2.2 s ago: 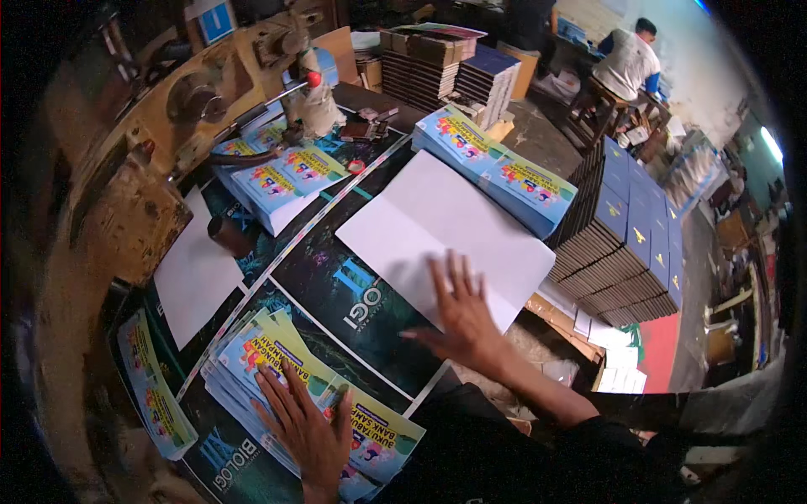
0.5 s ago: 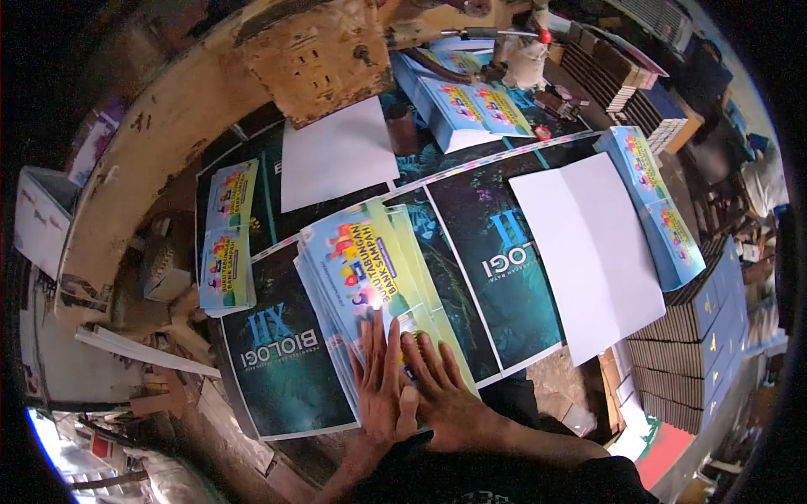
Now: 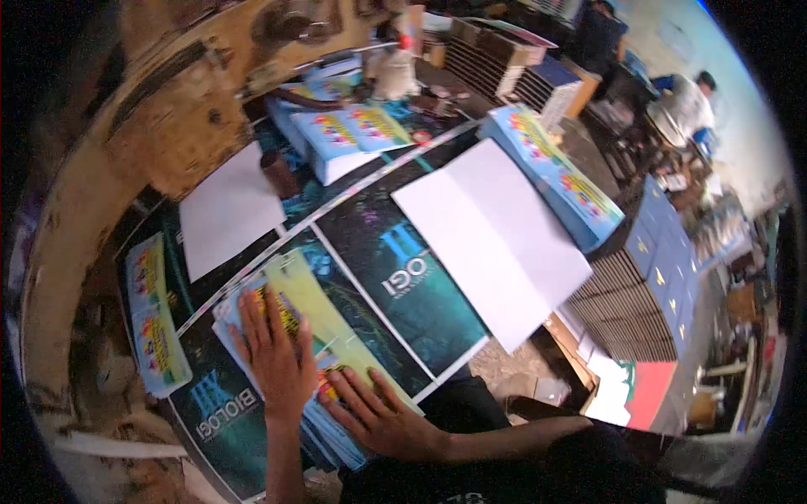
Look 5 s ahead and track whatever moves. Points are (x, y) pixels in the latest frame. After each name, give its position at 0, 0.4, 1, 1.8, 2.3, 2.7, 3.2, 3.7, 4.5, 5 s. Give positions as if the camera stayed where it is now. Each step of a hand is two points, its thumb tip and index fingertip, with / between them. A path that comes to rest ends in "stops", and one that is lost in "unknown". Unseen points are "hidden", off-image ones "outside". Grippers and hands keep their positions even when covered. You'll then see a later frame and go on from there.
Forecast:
colorful printed booklet: (494, 239) (494, 239) (351, 342) hidden hidden hidden hidden hidden hidden hidden
colorful printed booklet: hidden hidden (501, 240) (344, 353) hidden hidden hidden hidden hidden hidden
colorful printed booklet: hidden hidden hidden (495, 243) (349, 340) (319, 349) (311, 345) (325, 351) hidden hidden
colorful printed booklet: hidden hidden hidden hidden (502, 240) (502, 240) (502, 240) (497, 227) (332, 350) hidden
colorful printed booklet: hidden hidden hidden hidden hidden hidden hidden hidden (478, 236) (341, 354)
left hand: (305, 320)/(270, 289) (364, 373)/(322, 332) (348, 375)/(277, 330) (332, 368)/(279, 335) (322, 364)/(282, 327) (326, 348)/(290, 314) (347, 352)/(310, 313) (357, 365)/(305, 325) (366, 368)/(307, 332) (370, 368)/(322, 327)
right hand: (351, 426)/(327, 394) (407, 363)/(404, 314) (388, 358)/(390, 357) (368, 376)/(372, 357) (366, 358)/(363, 320) (366, 440)/(341, 375) (372, 417)/(347, 380) (493, 297)/(485, 259) (489, 298)/(474, 265) (465, 281)/(486, 243)

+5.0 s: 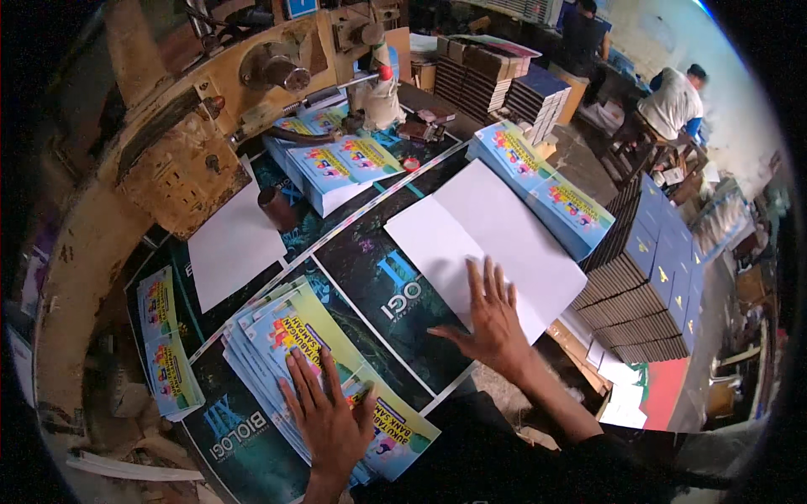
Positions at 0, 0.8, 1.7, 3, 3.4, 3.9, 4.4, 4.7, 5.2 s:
colorful printed booklet: (488, 252) (345, 376) hidden hidden hidden hidden hidden hidden hidden
colorful printed booklet: hidden (491, 253) (385, 335) (309, 383) (320, 383) hidden hidden hidden hidden
colorful printed booklet: hidden hidden (486, 253) (486, 253) (485, 251) (349, 360) (327, 387) stops
colorful printed booklet: hidden hidden hidden hidden hidden (478, 264) (479, 260) (473, 267) (399, 300)
left hand: (371, 390)/(323, 354) (373, 394)/(322, 355) (349, 385)/(295, 353) (312, 375)/(273, 336) (334, 399)/(296, 369) (354, 409)/(286, 368) (366, 403)/(313, 369) (370, 407)/(321, 370) (364, 410)/(305, 371)
right hand: (457, 302)/(474, 263) (472, 302)/(479, 273) (404, 343)/(397, 319) (363, 444)/(330, 424) (439, 319)/(462, 268) (399, 359)/(392, 356) (475, 307)/(480, 278) (436, 327)/(445, 282) (450, 323)/(439, 309)

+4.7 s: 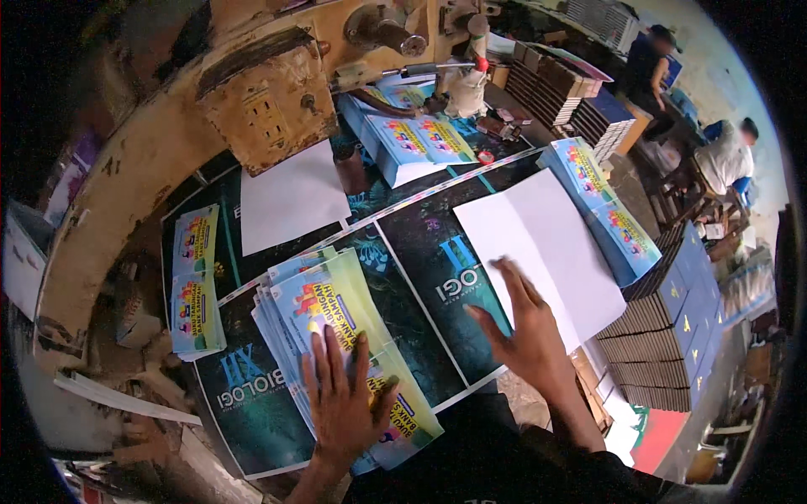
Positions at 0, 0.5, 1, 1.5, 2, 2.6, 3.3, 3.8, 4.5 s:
colorful printed booklet: (540, 265) (463, 282) (342, 354) (340, 352) (330, 346) (357, 355) (357, 355) (357, 355) hidden
colorful printed booklet: hidden (541, 263) (541, 263) (541, 263) (541, 263) (551, 255) (550, 256) (548, 260) (386, 353)
left hand: (397, 385)/(356, 339) (391, 388)/(340, 337) (362, 372)/(326, 335) (294, 289)/(269, 262) (312, 318)/(280, 275) (370, 379)/(342, 337) (383, 379)/(339, 337) (377, 378)/(360, 339) (380, 373)/(344, 326)
right hand: (483, 317)/(501, 276) (501, 315)/(492, 300) (388, 444)/(375, 374) (384, 429)/(351, 405) (374, 420)/(339, 399) (518, 312)/(528, 282) (469, 321)/(510, 270) (505, 303)/(532, 259) (401, 366)/(405, 339)

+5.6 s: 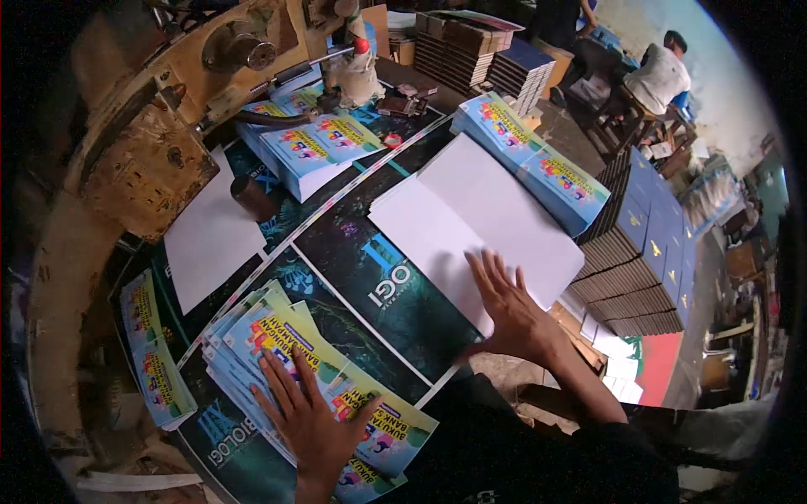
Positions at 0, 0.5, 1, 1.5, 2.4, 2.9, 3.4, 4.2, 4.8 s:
colorful printed booklet: (477, 231) (382, 286) (326, 383) (326, 383) (326, 383) hidden hidden hidden hidden
colorful printed booklet: hidden (488, 239) (477, 232) (456, 258) (465, 258) (329, 382) (320, 387) (304, 373) (321, 379)
left hand: (376, 399)/(293, 355) (364, 405)/(300, 353) (376, 397)/(302, 356) (370, 395)/(310, 354) (364, 392)/(293, 357) (344, 389)/(280, 349) (274, 325)/(241, 296) (294, 373)/(253, 341) (271, 365)/(238, 345)
right hand: (455, 352)/(468, 256) (455, 392)/(411, 345) (465, 364)/(475, 276) (492, 357)/(471, 325) (471, 366)/(464, 302) (394, 422)/(378, 372) (386, 445)/(352, 413) (380, 432)/(336, 397) (319, 410)/(301, 349)

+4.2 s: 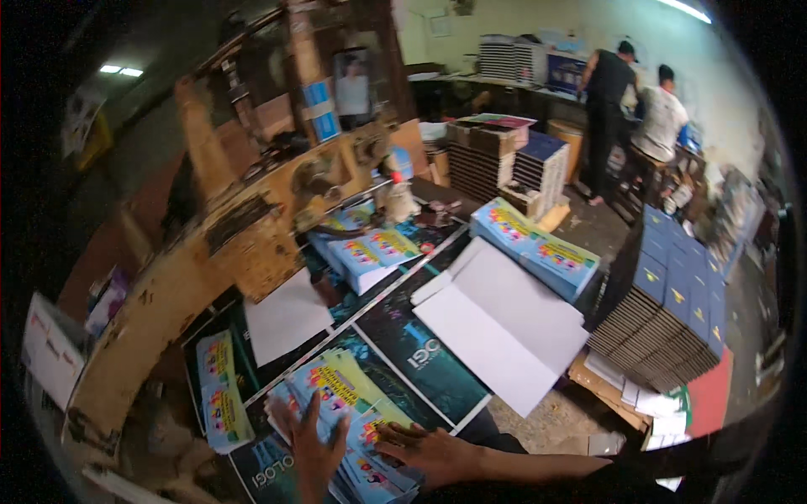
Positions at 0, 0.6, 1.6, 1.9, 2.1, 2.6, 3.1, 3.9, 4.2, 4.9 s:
left hand: (344, 420)/(315, 391) (326, 413)/(300, 396) (378, 429)/(346, 410) (392, 441)/(362, 421) (393, 449)/(368, 427) (389, 457)/(374, 436) (383, 457)/(369, 438) (395, 488)/(374, 462) (395, 489)/(376, 463) (398, 494)/(380, 464)
right hand: (412, 473)/(377, 437) (361, 453)/(353, 406) (391, 423)/(386, 403) (394, 424)/(396, 399) (395, 426)/(399, 398) (394, 415)/(403, 394) (403, 414)/(401, 389) (363, 152)/(357, 92) (368, 140)/(349, 87) (371, 136)/(355, 78)

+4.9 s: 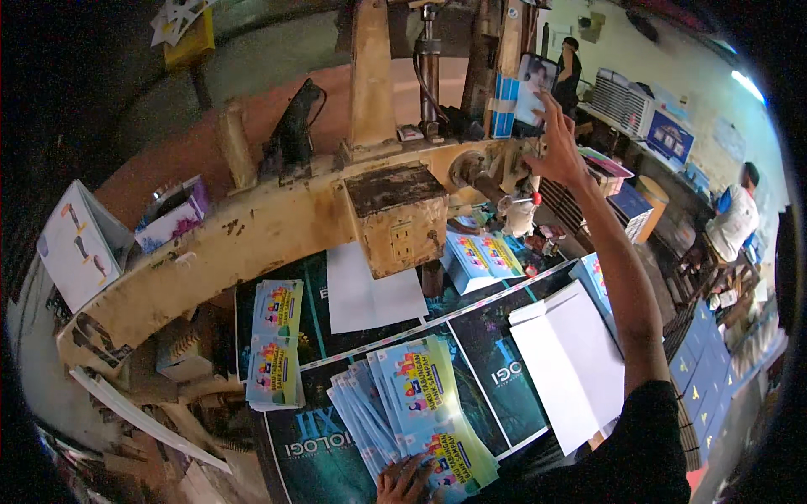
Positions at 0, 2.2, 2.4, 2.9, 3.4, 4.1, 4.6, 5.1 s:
colorful printed booklet: (570, 368) (448, 414) (435, 420) (425, 417) (437, 420) hidden hidden hidden
colorful printed booklet: hidden (570, 367) (570, 367) (570, 367) (570, 367) (459, 410) (445, 419) (445, 419)
left hand: (433, 492)/(430, 463) (454, 432)/(428, 384) (437, 427)/(418, 385) (425, 401)/(405, 369) (450, 429)/(428, 395) (464, 426)/(432, 383) (449, 429)/(431, 396) (451, 432)/(431, 398)
right hand: (529, 149)/(541, 90) (467, 428)/(476, 392) (447, 468)/(453, 421) (434, 484)/(438, 429) (471, 428)/(476, 396) (481, 392)/(478, 385) (553, 134)/(574, 88) (550, 107)/(563, 65)

